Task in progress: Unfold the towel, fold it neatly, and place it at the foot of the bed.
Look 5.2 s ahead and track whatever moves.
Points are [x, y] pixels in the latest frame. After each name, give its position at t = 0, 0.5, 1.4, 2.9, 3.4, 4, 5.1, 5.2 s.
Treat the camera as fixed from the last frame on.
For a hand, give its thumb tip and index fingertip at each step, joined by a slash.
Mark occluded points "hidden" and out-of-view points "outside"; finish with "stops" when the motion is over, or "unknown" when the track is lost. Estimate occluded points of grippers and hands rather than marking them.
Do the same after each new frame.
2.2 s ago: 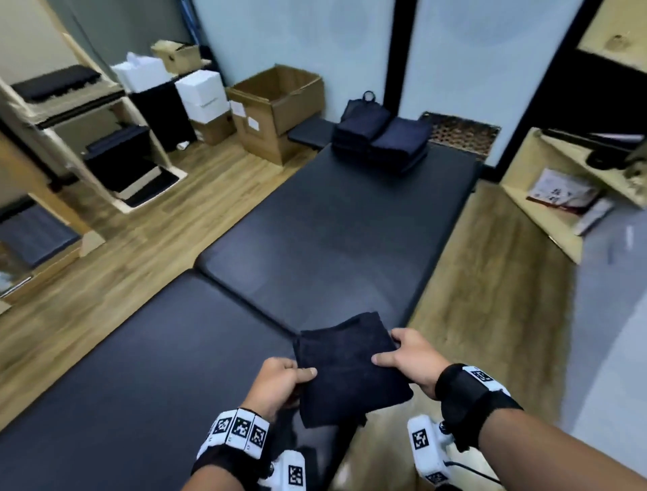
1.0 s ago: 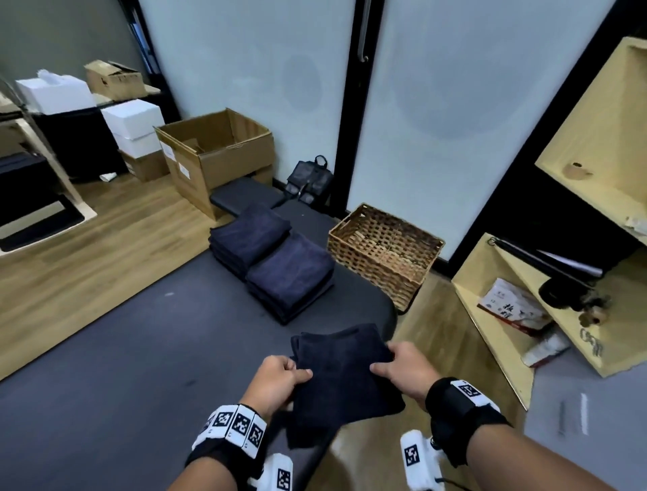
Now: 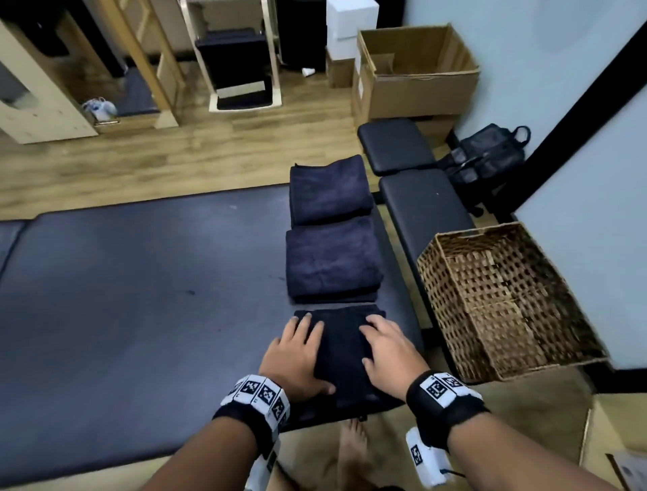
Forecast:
left hand: [331, 387]/[316, 319] [254, 412]/[244, 389] outside outside outside outside outside outside
right hand: [364, 355]/[361, 326] [326, 359]/[314, 332] outside outside outside outside outside outside

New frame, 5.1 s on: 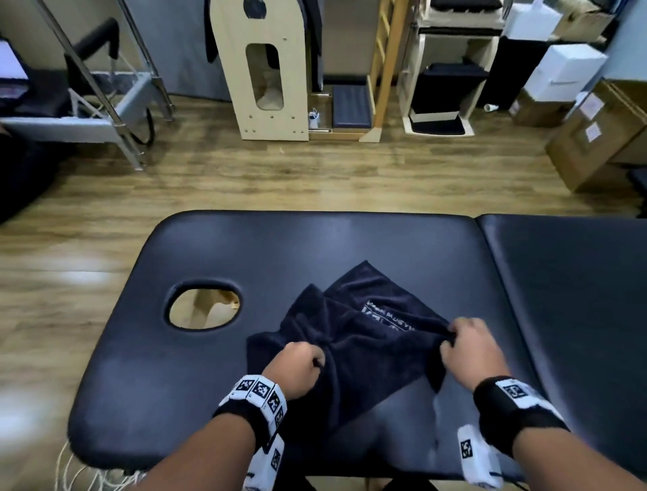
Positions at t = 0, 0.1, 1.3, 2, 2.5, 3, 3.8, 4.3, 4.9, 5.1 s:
dark navy towel with white logo: [354, 334] [376, 326] [428, 320] [476, 328] [528, 327] [532, 310] [535, 310] [517, 282] [499, 275] [494, 277]
left hand: [312, 367]/[323, 370] [359, 362]/[371, 358] [426, 350]/[417, 324] [479, 291]/[477, 284] [593, 337]/[593, 293] [586, 265]/[583, 256] [598, 233]/[587, 245] [563, 189]/[566, 193] [461, 181]/[484, 190] [441, 183]/[460, 189]
right hand: [449, 345]/[450, 335] [423, 375]/[408, 347] [446, 375]/[440, 341] [545, 302]/[547, 293] [595, 311]/[597, 298] [612, 273]/[628, 280] [604, 286]/[586, 228] [627, 241]/[624, 236] [628, 255]/[634, 246] outside

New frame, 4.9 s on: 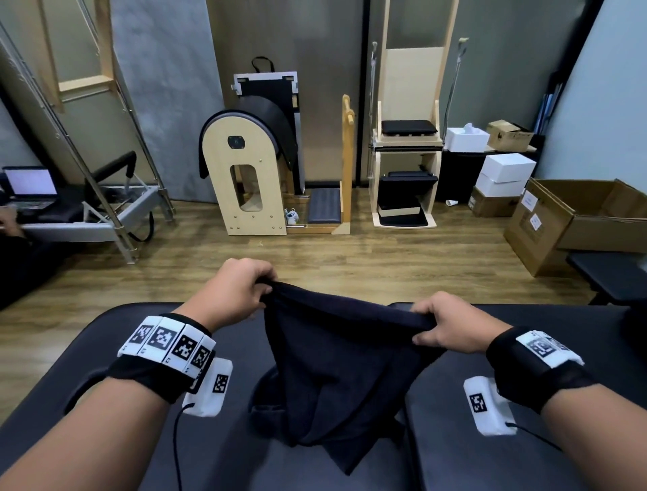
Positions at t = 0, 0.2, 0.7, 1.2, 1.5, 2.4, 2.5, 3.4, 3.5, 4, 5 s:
dark navy towel with white logo: [339, 364] [331, 366] [329, 381] [331, 382] [312, 271] [371, 385] [383, 416] [386, 459] [375, 437] [358, 402] [356, 388]
left hand: [260, 286]/[271, 292] [247, 287]/[260, 292] [255, 324]/[263, 327] [252, 330]/[257, 331] [226, 159]/[236, 159] [276, 431]/[281, 441] [285, 476]/[290, 490] [289, 397]/[293, 402] [286, 377]/[290, 381] [283, 347]/[285, 348] [296, 355]/[305, 351]
right hand: [416, 345]/[417, 337] [422, 353]/[420, 344] [401, 367]/[410, 367] [409, 348]/[408, 351] [410, 160]/[396, 157] [498, 446]/[482, 433] [512, 490]/outside [461, 381]/[460, 388] [445, 358]/[443, 361] [405, 323]/[404, 325] [401, 327]/[399, 326]

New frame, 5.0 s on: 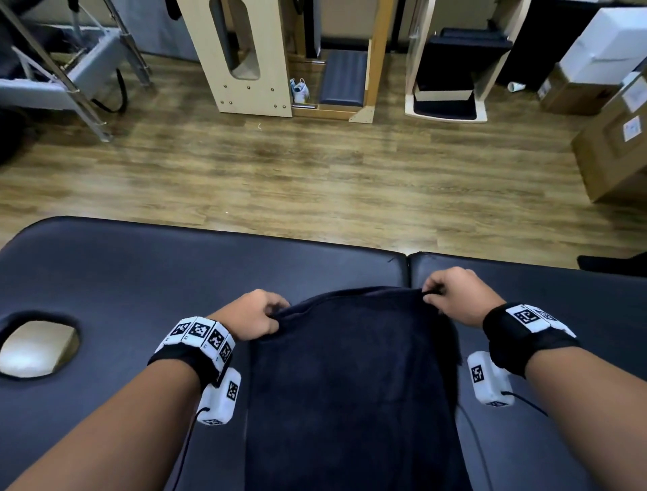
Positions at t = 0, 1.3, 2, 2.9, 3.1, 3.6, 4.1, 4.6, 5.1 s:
dark navy towel with white logo: [352, 385] [391, 432] outside [358, 435] [386, 468] outside outside [433, 435] [416, 407]
left hand: [272, 328]/[285, 324] [249, 479]/[271, 453] [259, 479]/[264, 490] [285, 434]/[274, 424] outside outside outside [396, 390]/[399, 367] [395, 383]/[375, 377]
right hand: [428, 300]/[427, 300] [555, 480]/outside [517, 488]/outside [430, 447]/[425, 421] outside/[415, 475] outside outside [492, 435]/[489, 397] [455, 401]/[474, 392]

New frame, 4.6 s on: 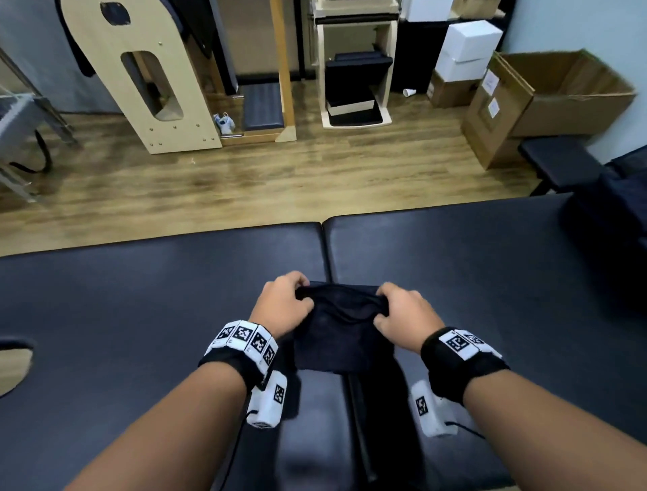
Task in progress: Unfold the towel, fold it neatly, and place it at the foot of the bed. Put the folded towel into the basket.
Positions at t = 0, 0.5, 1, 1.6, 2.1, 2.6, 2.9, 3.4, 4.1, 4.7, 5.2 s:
dark navy towel with white logo: [342, 327] [340, 328] [346, 328] [434, 391] outside outside outside outside outside outside outside
left hand: [308, 301]/[309, 287] [317, 308]/[302, 310] [323, 314]/[304, 320] [435, 374]/[420, 375] outside outside outside outside outside outside outside
right hand: [380, 312]/[377, 291] [364, 310]/[380, 302] [368, 321]/[384, 323] [495, 411]/[495, 410] outside outside outside outside outside outside outside

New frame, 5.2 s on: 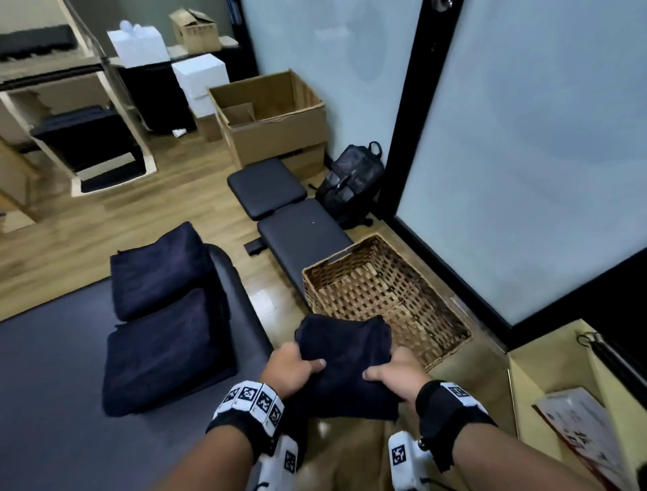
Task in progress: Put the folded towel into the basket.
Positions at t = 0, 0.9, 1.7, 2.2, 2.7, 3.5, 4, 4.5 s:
dark navy towel with white logo: [345, 364] [370, 299] [372, 287] stops
dark navy towel: [162, 349] [162, 349] [162, 349] [162, 349] [175, 346] [176, 351] [192, 376] [294, 336]
left hand: [326, 360]/[316, 357] [363, 272]/[354, 267] [361, 280]/[358, 280] [300, 302]/[294, 308] [140, 344]/[133, 346] [148, 375]/[122, 388] [177, 394]/[161, 401] [277, 343]/[273, 335]
right hand: [368, 377]/[371, 363] [379, 298]/[390, 301] [371, 300]/[373, 299] [339, 316]/[340, 322] [221, 330]/[234, 338] [194, 341]/[210, 333] [209, 360]/[216, 347] [313, 324]/[312, 320]

